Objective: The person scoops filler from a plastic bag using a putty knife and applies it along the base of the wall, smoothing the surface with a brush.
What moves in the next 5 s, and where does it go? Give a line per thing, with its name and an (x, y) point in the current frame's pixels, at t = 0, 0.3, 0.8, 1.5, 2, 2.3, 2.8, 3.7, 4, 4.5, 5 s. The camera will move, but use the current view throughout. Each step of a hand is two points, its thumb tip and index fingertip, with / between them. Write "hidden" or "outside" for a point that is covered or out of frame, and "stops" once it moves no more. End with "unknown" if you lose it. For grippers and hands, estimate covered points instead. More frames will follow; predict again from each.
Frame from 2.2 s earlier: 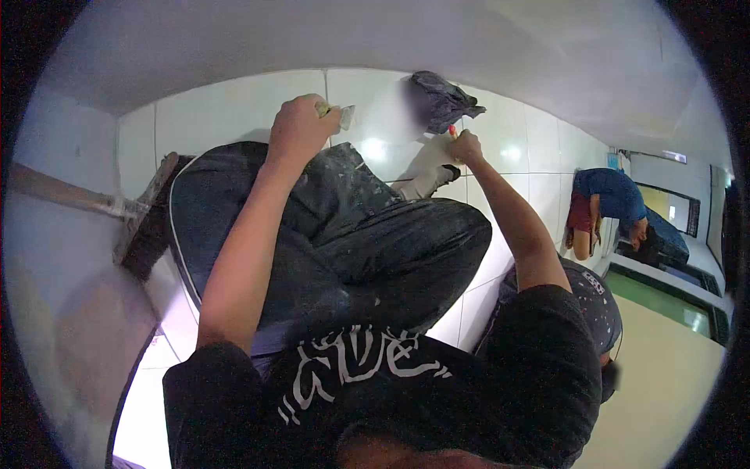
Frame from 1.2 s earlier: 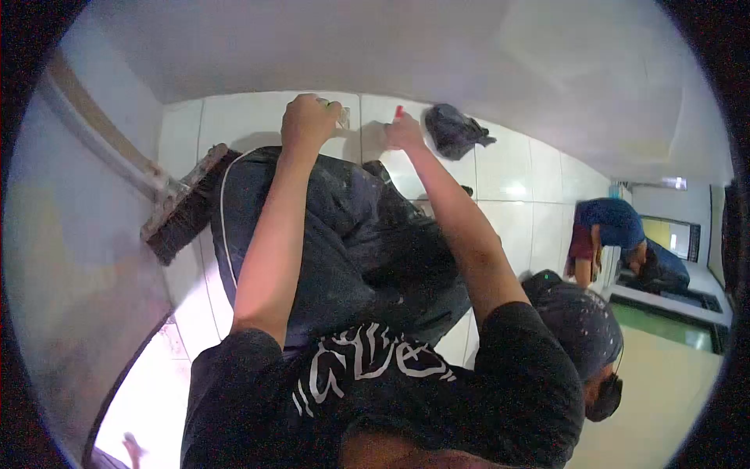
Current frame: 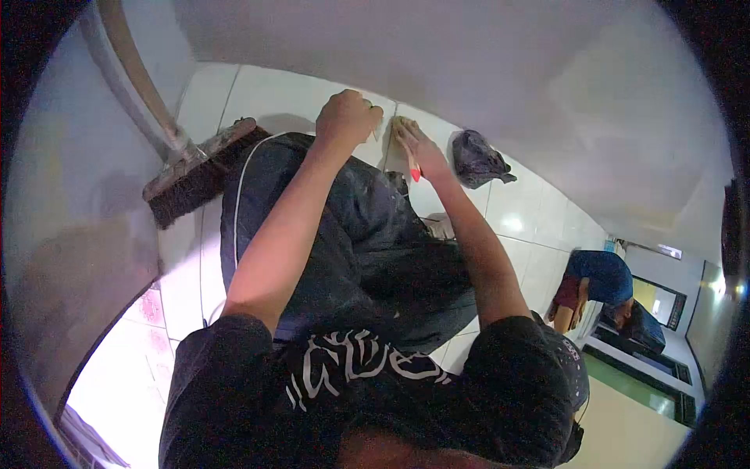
metal putty knife: (371, 117) (381, 129) (395, 151) (400, 154) (394, 152) (392, 152) (390, 152) (383, 148) (399, 165) (435, 162) (445, 172)
paintbrush with red-tipped wooden handle: (408, 150) (429, 187) (457, 169) (432, 164) (433, 161) (439, 155) (454, 157) (426, 159) (481, 164) (545, 223) (513, 178)
left hand: (376, 112)/(358, 114) (380, 116)/(368, 120) (395, 139)/(385, 147) (392, 143)/(371, 152) (385, 146)/(363, 154) (382, 142)/(365, 151) (377, 136)/(363, 146) (372, 135)/(358, 143) (389, 146)/(380, 155) (415, 151)/(409, 159) (426, 163)/(423, 169)
right hand: (410, 149)/(397, 131) (426, 182)/(415, 162) (454, 172)/(458, 152) (430, 168)/(436, 162) (429, 160)/(433, 154) (428, 156)/(431, 155) (445, 153)/(446, 152) (422, 164)/(425, 159) (476, 159)/(468, 162) (546, 217)/(546, 211) (507, 187)/(505, 185)

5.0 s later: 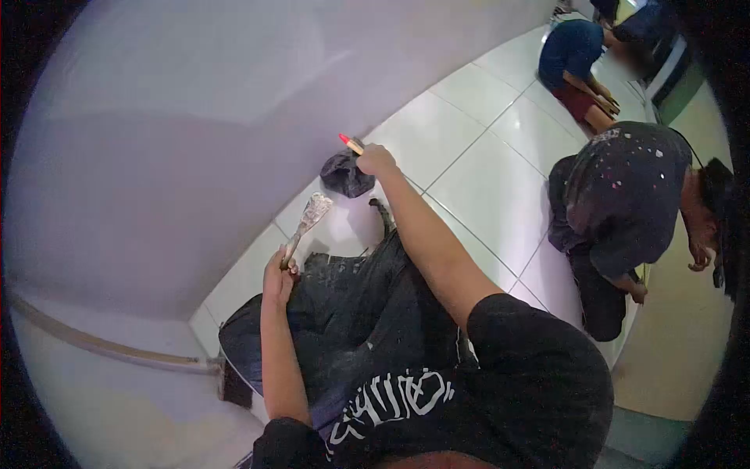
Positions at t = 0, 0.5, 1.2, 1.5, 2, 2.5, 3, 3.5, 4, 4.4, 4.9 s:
metal putty knife: (301, 230) (317, 205) (311, 192) (320, 187) (323, 181) (271, 262) (257, 284) (248, 282) (231, 286) stops
paintbrush with red-tipped wooden handle: (360, 150) (359, 167) (359, 174) (358, 173) (359, 168) (345, 165) (308, 258) (296, 253) (290, 288) (264, 257) (299, 268)
small black plastic bag: (346, 174) (335, 185) (334, 192) (335, 191) stops
left hand: (281, 246)/(291, 246) (297, 218)/(304, 225) (297, 191)/(301, 202) (309, 180)/(305, 189) (316, 173)/(311, 183) (258, 269)/(260, 270) (246, 287)/(252, 291) (239, 283)/(249, 289) (223, 288)/(231, 293) (220, 292)/(226, 296) (223, 287)/(231, 291)
right hand: (364, 161)/(367, 158) (368, 182)/(370, 183) (365, 193)/(368, 192) (362, 193)/(365, 192) (366, 190)/(370, 190) (337, 171)/(351, 176) (305, 268)/(302, 263) (294, 255)/(288, 253) (291, 289)/(286, 287) (262, 259)/(259, 254) (298, 272)/(290, 267)

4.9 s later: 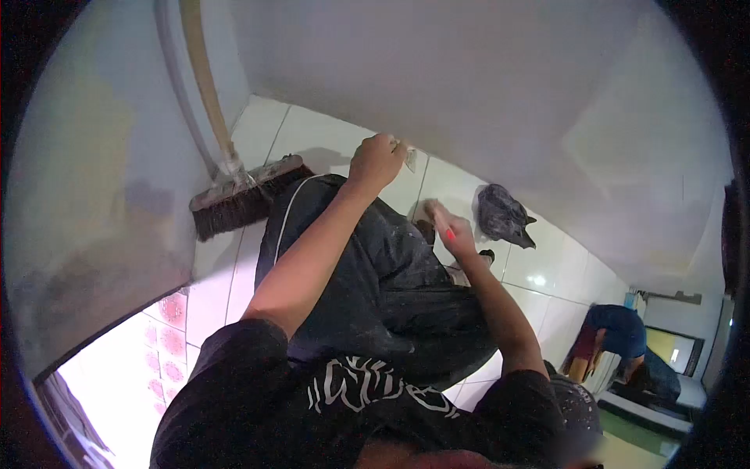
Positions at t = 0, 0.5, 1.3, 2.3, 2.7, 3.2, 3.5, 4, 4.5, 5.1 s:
metal putty knife: (405, 154) (410, 161) (411, 187) (562, 391) (545, 294) (463, 191) (454, 164) (444, 150) (447, 159) (438, 148)
paintbrush with red-tipped wooden handle: (441, 220) (434, 206) (533, 266) (526, 387) (545, 369) (523, 277) (505, 264) (493, 258) (497, 258) (445, 183)
left hand: (405, 144)/(393, 150) (414, 151)/(395, 157) (409, 180)/(397, 179) (554, 398)/(544, 389) (542, 295)/(524, 277) (467, 191)/(450, 174) (459, 164)/(443, 150) (452, 155)/(435, 144) (454, 163)/(440, 152) (445, 154)/(429, 144)
right hand: (436, 221)/(434, 207) (432, 206)/(430, 198) (540, 261)/(534, 253) (536, 395)/(537, 379) (554, 370)/(555, 355) (526, 270)/(522, 266) (504, 256)/(502, 250) (495, 253)/(494, 248) (495, 253)/(495, 243) (439, 192)/(446, 172)

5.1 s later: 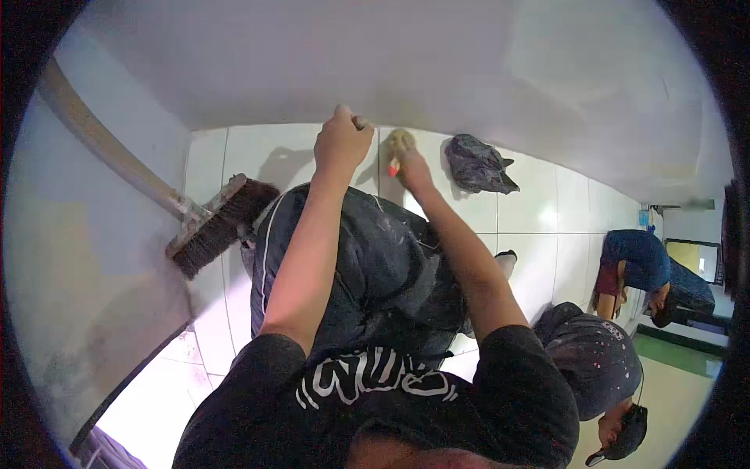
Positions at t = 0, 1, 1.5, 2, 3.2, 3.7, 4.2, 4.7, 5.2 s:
metal putty knife: (360, 122) (417, 178) hidden hidden hidden hidden hidden (415, 167) (398, 159)
paintbrush with red-tipped wooden handle: (398, 150) (431, 190) (486, 197) (488, 201) (455, 183) (422, 191) (425, 190) (452, 194) (444, 183)
left hand: (367, 125)/(350, 121) (429, 191)/(423, 172) (283, 196)/(288, 206) (306, 216)/(316, 225) (273, 215)/(293, 220) (421, 198)/(429, 175) (425, 187)/(431, 178) (424, 174)/(417, 158) (386, 158)/(382, 151)
right hand: (396, 161)/(396, 139) (432, 196)/(438, 171) (485, 198)/(489, 185) (487, 203)/(490, 190) (447, 188)/(451, 175) (415, 196)/(418, 185) (425, 187)/(419, 178) (449, 187)/(446, 191) (433, 192)/(434, 178)

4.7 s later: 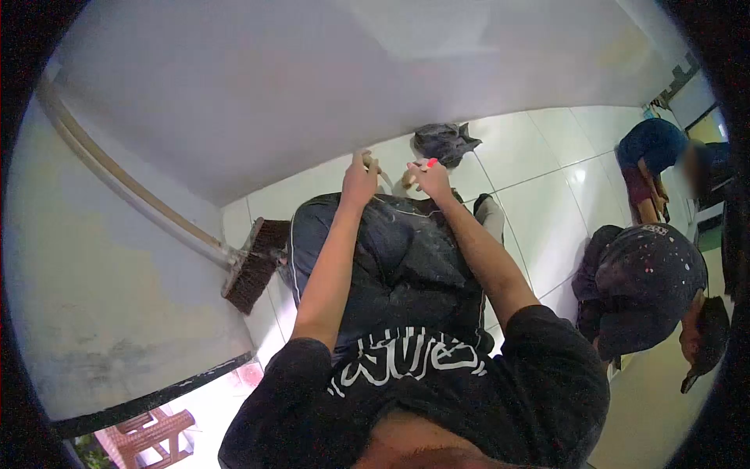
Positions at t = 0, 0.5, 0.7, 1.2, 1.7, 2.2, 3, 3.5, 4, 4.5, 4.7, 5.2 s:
metal putty knife: (368, 162) (358, 163) (353, 153) (381, 135) (373, 160) (376, 167) (375, 167) (379, 168) (383, 176) (377, 182) stops
paintbrush with red-tipped wooden handle: (418, 171) (408, 166) (419, 153) (419, 166) (406, 167) (405, 175) (406, 183) (405, 176) (409, 181) (413, 178) (414, 171) (408, 179)
left hand: (375, 163)/(368, 155) (347, 166)/(345, 163) (335, 152)/(329, 152) (390, 121)/(382, 121) (380, 161)/(371, 170) (378, 170)/(372, 177) (379, 168)/(372, 178) (379, 171)/(374, 179) (382, 182)/(376, 184) (374, 191)/(368, 185) (374, 190)/(365, 184) (379, 186)/(367, 184)
right hand: (411, 166)/(414, 171) (402, 177)/(399, 166) (415, 157)/(416, 155) (414, 162)/(415, 157) (411, 173)/(409, 167) (406, 178)/(410, 181) (408, 188)/(413, 188) (407, 179)/(411, 182) (413, 181)/(417, 185) (413, 178)/(414, 181) (416, 176)/(418, 180) (412, 181)/(415, 186)

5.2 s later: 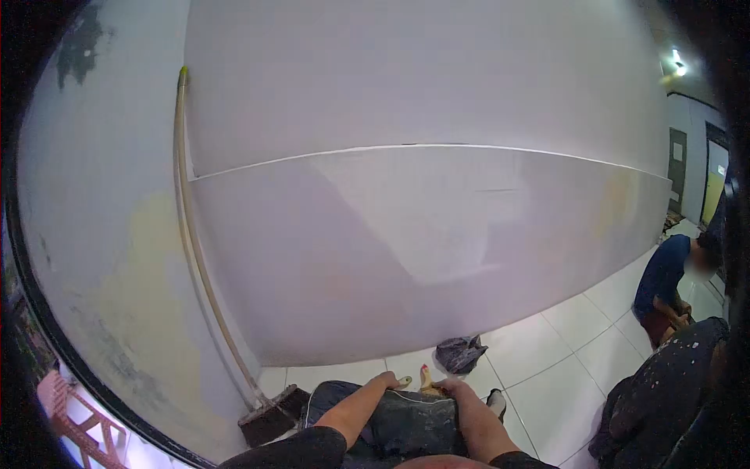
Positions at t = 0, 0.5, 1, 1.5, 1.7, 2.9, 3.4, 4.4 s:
metal putty knife: (401, 382) (401, 384) (403, 370) (195, 255) hidden hidden hidden (413, 358)
left hand: (399, 385)/(390, 383) (402, 389)/(393, 386) (403, 378)/(396, 378) (194, 216)/(197, 207) (136, 347)/(121, 293) (321, 414)/(328, 391) (203, 272)/(224, 258) (419, 360)/(414, 366)
right hand: (430, 385)/(432, 389) (433, 385)/(435, 388) (432, 385)/(432, 386) (435, 385)/(438, 388) (433, 383)/(439, 388) (434, 386)/(437, 388) (432, 377)/(436, 377) (420, 379)/(427, 375)

